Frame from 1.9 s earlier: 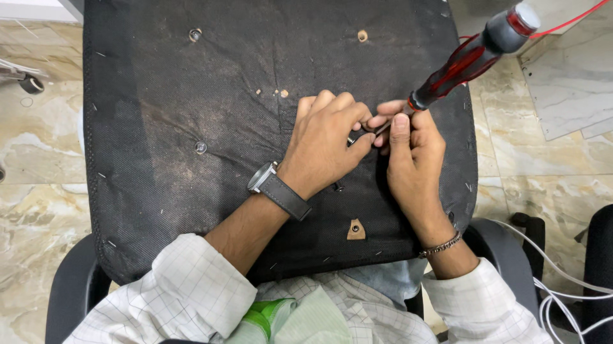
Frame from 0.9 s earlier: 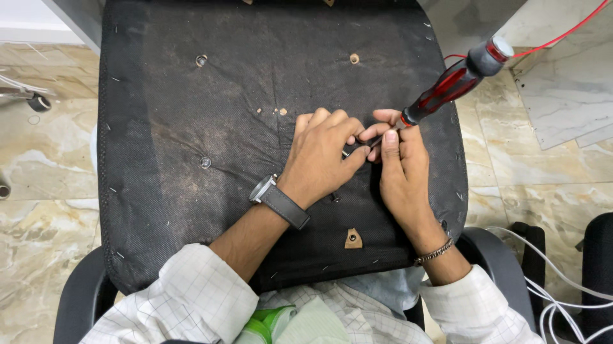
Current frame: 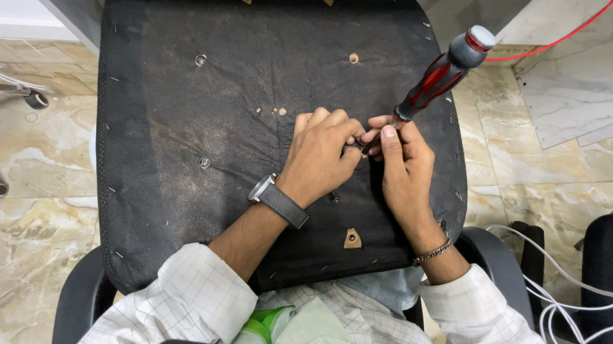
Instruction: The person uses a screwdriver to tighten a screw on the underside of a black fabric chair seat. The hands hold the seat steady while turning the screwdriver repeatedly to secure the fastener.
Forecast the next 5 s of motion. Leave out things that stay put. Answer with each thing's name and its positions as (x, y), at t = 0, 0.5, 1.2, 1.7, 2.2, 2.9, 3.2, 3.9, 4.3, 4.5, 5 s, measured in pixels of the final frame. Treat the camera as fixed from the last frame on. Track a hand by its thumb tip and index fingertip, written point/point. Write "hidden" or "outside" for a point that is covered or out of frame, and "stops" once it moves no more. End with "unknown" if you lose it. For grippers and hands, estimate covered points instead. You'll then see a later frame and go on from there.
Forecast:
red and black screwdriver: (427, 89) (430, 88) (433, 90) (436, 89) (434, 91) (439, 91) (437, 90) (422, 88) (419, 94) (409, 85) (420, 85)
left hand: (355, 147)/(361, 139) (361, 146)/(357, 137) (360, 139)/(365, 110) (354, 145)/(370, 116) (356, 144)/(370, 117) (357, 143)/(368, 121) (354, 144)/(369, 118) (359, 145)/(371, 123) (357, 148)/(372, 122) (357, 148)/(370, 115) (356, 142)/(369, 117)
right hand: (387, 128)/(373, 122) (388, 127)/(373, 122) (390, 127)/(375, 123) (390, 127)/(376, 122) (392, 132)/(376, 123) (389, 132)/(376, 127) (388, 130)/(375, 124) (376, 133)/(372, 135) (372, 133)/(369, 126) stops

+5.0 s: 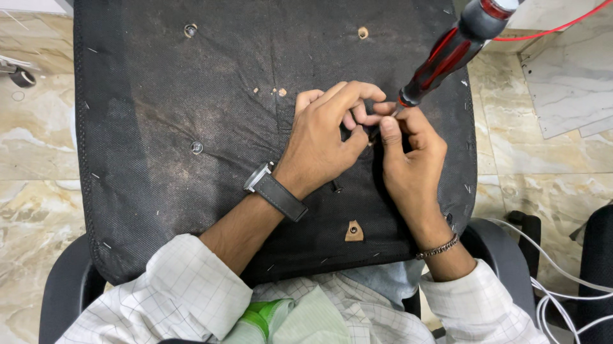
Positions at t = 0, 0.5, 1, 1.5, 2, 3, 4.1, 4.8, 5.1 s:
red and black screwdriver: (438, 66) (441, 81) (437, 82) (447, 82) (425, 62) (455, 72) (446, 70) (434, 88) (452, 82)
left hand: (363, 128)/(379, 101) (366, 128)/(372, 120) (370, 129)/(372, 122) (370, 123)/(375, 102) (374, 124)/(373, 115) (353, 125)/(362, 62) (367, 132)/(374, 96) (370, 116)/(378, 89) (373, 122)/(377, 93)
right hand: (384, 118)/(379, 115) (380, 120)/(381, 118) (378, 119)/(390, 122) (387, 118)/(376, 105) (379, 118)/(383, 115) (400, 114)/(382, 104) (387, 114)/(382, 109) (385, 117)/(389, 112) (388, 117)/(391, 108)

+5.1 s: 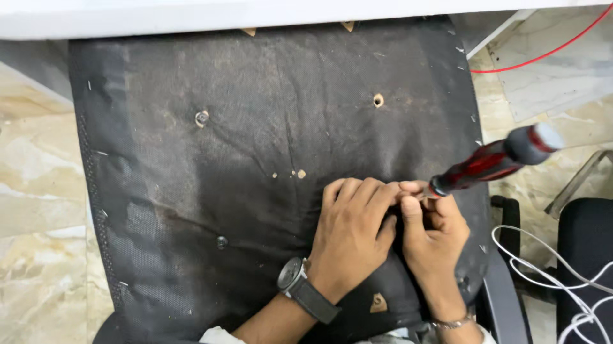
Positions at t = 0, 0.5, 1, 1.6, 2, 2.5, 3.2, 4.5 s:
red and black screwdriver: (475, 169) (485, 182) (464, 166) (479, 149) (487, 152) (467, 154) (468, 167) (515, 175)
left hand: (395, 219)/(399, 190) (396, 234)/(405, 207) (398, 240)/(396, 219) (394, 232)/(396, 215) (400, 231)/(389, 214) (406, 228)/(385, 212) (399, 231)/(390, 217) (397, 233)/(398, 208)
right hand: (406, 197)/(409, 185) (410, 210)/(418, 208) (415, 209)/(421, 211) (425, 196)/(423, 194) (431, 200)/(416, 190) (423, 203)/(406, 196) (408, 211)/(417, 215) (440, 201)/(431, 181)

